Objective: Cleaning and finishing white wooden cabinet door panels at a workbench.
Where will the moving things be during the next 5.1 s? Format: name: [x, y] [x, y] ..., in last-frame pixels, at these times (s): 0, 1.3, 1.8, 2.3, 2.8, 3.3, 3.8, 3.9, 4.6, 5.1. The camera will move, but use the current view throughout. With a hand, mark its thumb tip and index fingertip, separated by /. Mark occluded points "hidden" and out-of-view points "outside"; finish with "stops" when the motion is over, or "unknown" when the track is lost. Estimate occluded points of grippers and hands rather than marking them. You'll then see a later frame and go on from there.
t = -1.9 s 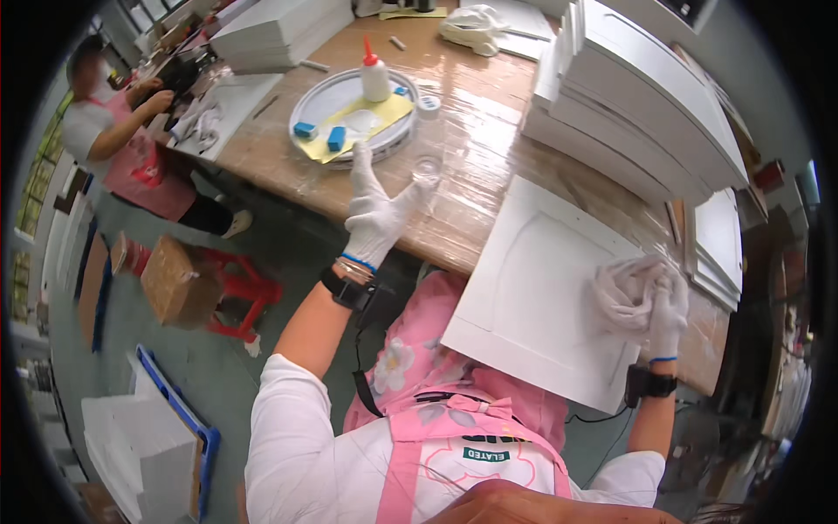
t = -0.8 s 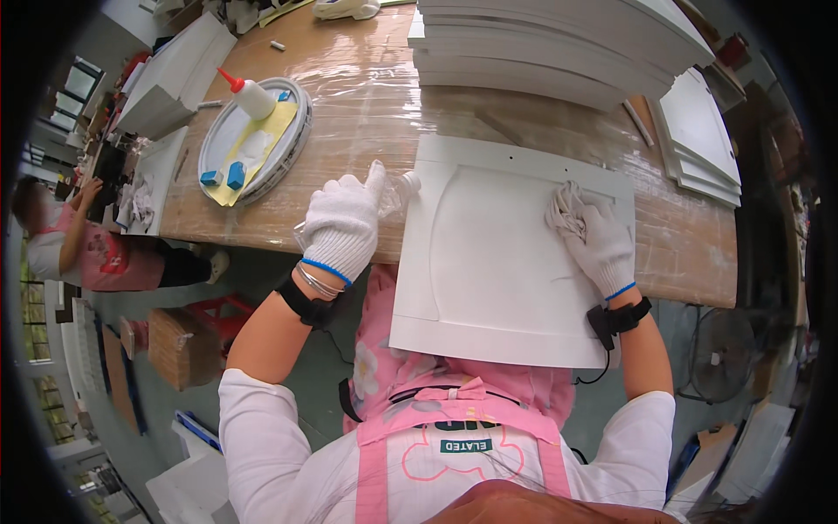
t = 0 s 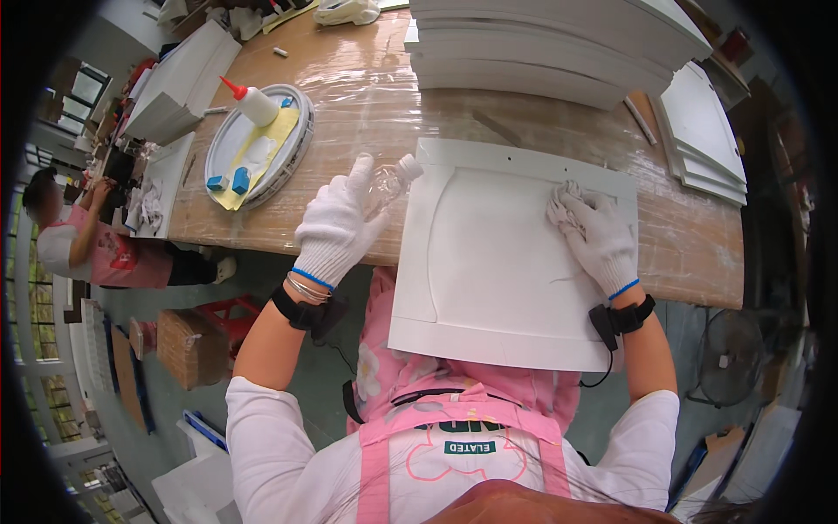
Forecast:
clear bottle with white cap: [382, 187] [312, 166] stops
off-white cleaning rag: [566, 207] [426, 158] [419, 163] [420, 163] [422, 153] [428, 145] [429, 163] [417, 196] [409, 153] [525, 174]
left hand: [372, 220]/[365, 171] [427, 319]/[443, 310] [428, 317]/[445, 309] [425, 320]/[443, 314] [429, 317]/[444, 311] [424, 319]/[440, 315] [426, 317]/[440, 313] [426, 316]/[442, 311] [422, 320]/[436, 314] [408, 313]/[420, 306]
right hand: [569, 221]/[568, 195] [435, 165]/[433, 162] [421, 165]/[428, 166] [423, 168]/[426, 172] [421, 158]/[428, 157] [422, 147]/[433, 144] [429, 172]/[439, 168] [417, 204]/[425, 198] [413, 162]/[419, 158] [527, 182]/[537, 174]

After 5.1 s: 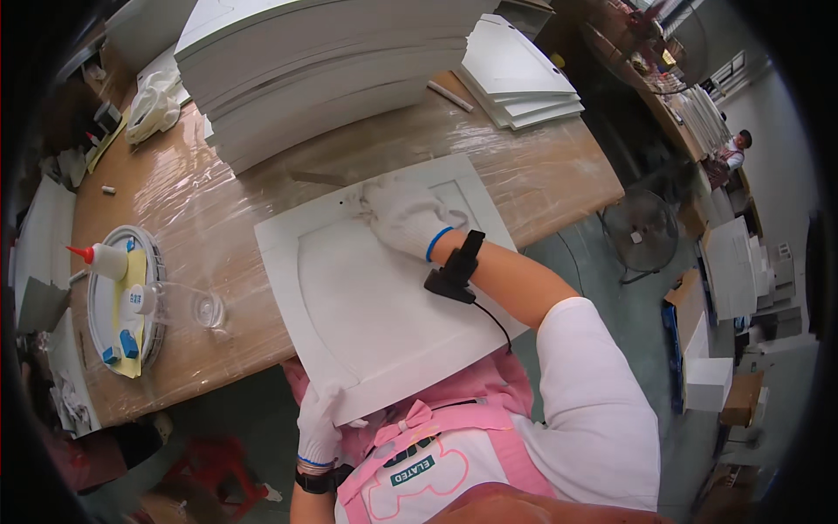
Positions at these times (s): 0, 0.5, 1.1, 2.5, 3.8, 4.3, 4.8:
white cabinet door panel: [386, 286] [399, 284] [401, 281] stops
off-white cleaning rag: [367, 204] [472, 189] [462, 162] [465, 154] [529, 264] [526, 266] [524, 260]
left hand: [333, 385]/[340, 372] [326, 389]/[334, 375] [326, 384]/[334, 374] [325, 386]/[331, 373] [320, 377]/[327, 370] stops
right hand: [371, 211]/[378, 197] [479, 194]/[480, 190] [468, 168]/[470, 166] [471, 158]/[469, 153] [536, 271]/[536, 263] [537, 274]/[534, 271] [531, 269]/[530, 265]

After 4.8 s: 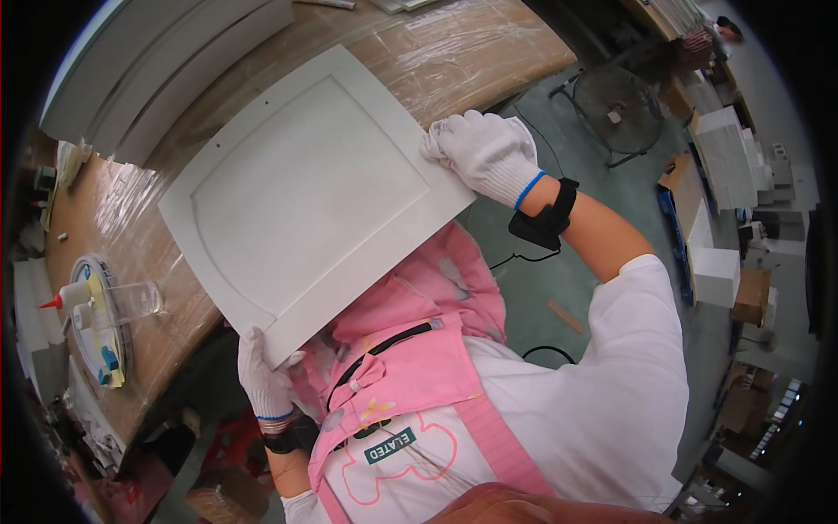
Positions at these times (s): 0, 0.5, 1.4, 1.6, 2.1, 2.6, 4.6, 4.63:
white cabinet door panel: [310, 199] [308, 200] [305, 199] [306, 201] [307, 202] [299, 220] [282, 213] [282, 213]
off-white cleaning rag: [436, 144] [442, 163] [433, 162] [438, 155] [429, 154] [412, 23] [383, 33] [383, 33]
thin metal scraper blade: [199, 135] [199, 135] [199, 135] [199, 135] [199, 135] [199, 135] [302, 82] [303, 83]
left hand: [250, 328]/[258, 319] [250, 329]/[258, 317] [251, 328]/[259, 316] [251, 328]/[259, 316] [253, 329]/[261, 316] [248, 353]/[254, 336] [221, 338]/[223, 338] [220, 338]/[223, 338]
right hand: [446, 153]/[447, 149] [451, 175]/[451, 170] [440, 172]/[436, 166] [442, 169]/[439, 163] [435, 166]/[434, 159] [410, 35]/[407, 22] [325, 82]/[307, 81] [326, 83]/[307, 82]

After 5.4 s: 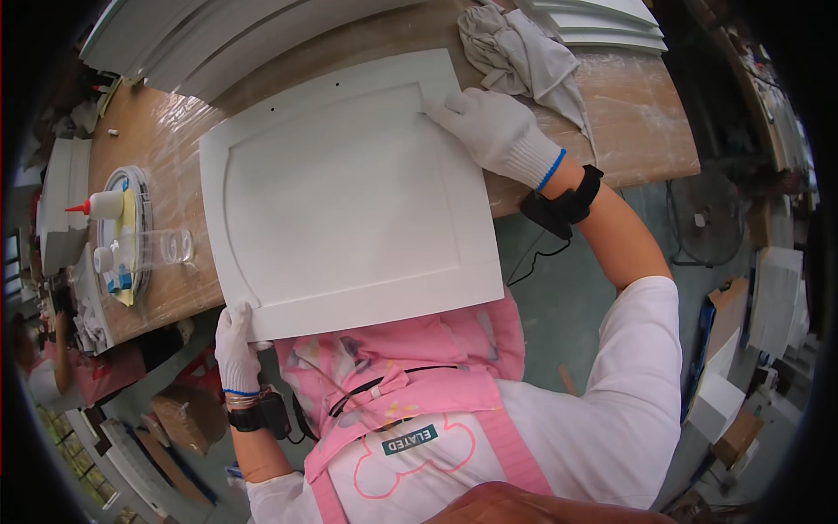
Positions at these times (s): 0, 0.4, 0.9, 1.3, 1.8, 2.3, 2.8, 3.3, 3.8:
white cabinet door panel: [344, 199] [343, 200] [342, 199] [343, 200] [347, 198] [348, 211] [347, 207] [376, 203] [396, 193]
thin metal scraper blade: [429, 114] [457, 244] [462, 273] [467, 281] [480, 252] [506, 254] [465, 264] [452, 101] [370, 172]
left hand: [238, 300]/[248, 302] [238, 303]/[247, 305] [239, 303]/[247, 305] [239, 301]/[248, 304] [239, 301]/[248, 302] [233, 314]/[246, 308] [233, 321]/[252, 318] [245, 315]/[264, 311] [245, 337]/[271, 333]
right hand: [461, 134]/[431, 111] [490, 238]/[454, 226] [504, 272]/[464, 258] [510, 277]/[471, 261] [504, 258]/[496, 249] [512, 253]/[510, 268] [484, 264]/[475, 273] [488, 87]/[471, 90] [409, 171]/[408, 171]

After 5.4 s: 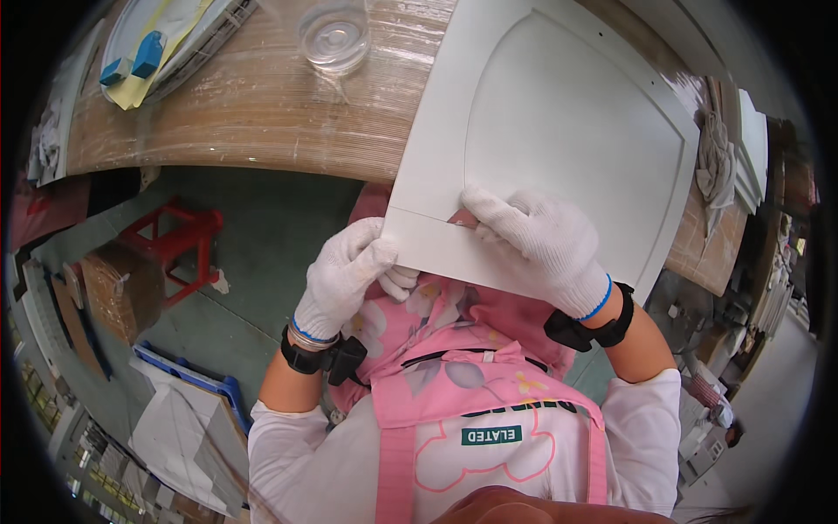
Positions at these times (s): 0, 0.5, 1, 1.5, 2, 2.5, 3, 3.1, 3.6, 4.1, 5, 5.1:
blue block with foil end: [148, 54] [148, 54] [148, 54] [153, 45] [139, 58] [122, 134] [456, 298] [462, 303] [490, 285] [526, 217] [480, 233] [483, 233]
left hand: [388, 238]/[409, 242] [387, 238]/[409, 240] [311, 194]/[295, 165] [179, 32]/[129, 56] [149, 62]/[124, 70] [110, 170]/[116, 112] [415, 299]/[463, 248] [425, 306]/[465, 257] [395, 271]/[413, 253] [367, 228]/[358, 202] [407, 239]/[401, 218] [407, 239]/[401, 218]
right hand: [496, 237]/[466, 199] [499, 236]/[470, 198] [704, 208]/[708, 190] [697, 192]/[700, 183] [697, 190]/[698, 177] [699, 220]/[705, 204] [508, 308]/[504, 246] [475, 329]/[465, 265] [494, 302]/[484, 247] [538, 240]/[545, 182] [503, 251]/[478, 213] [505, 249]/[478, 213]

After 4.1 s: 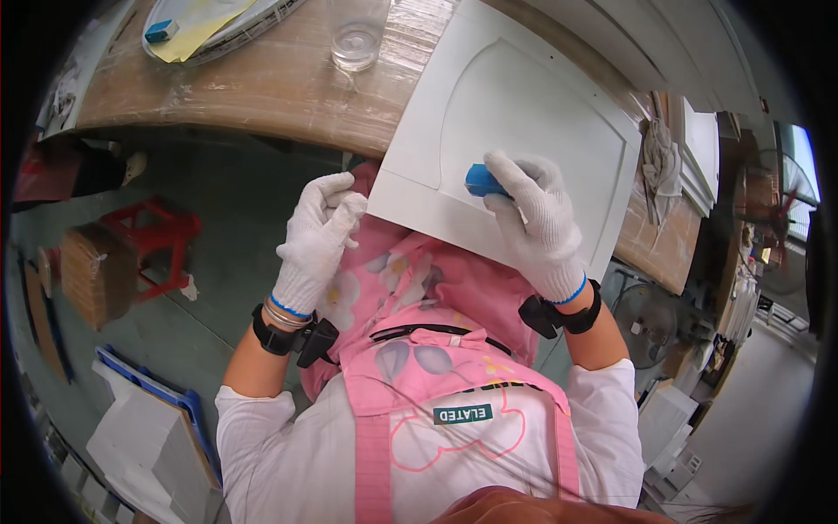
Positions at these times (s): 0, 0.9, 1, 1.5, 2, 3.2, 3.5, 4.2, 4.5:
blue block with foil end: [486, 181] [448, 192] [450, 191] [453, 185] [452, 181] [450, 191] stops
left hand: [355, 193]/[346, 179] [388, 202]/[382, 194] stops
right hand: [497, 202]/[499, 151] [468, 212]/[448, 173] [470, 210]/[448, 172] [472, 207]/[452, 167] [474, 203]/[450, 160] [473, 206]/[453, 169] stops

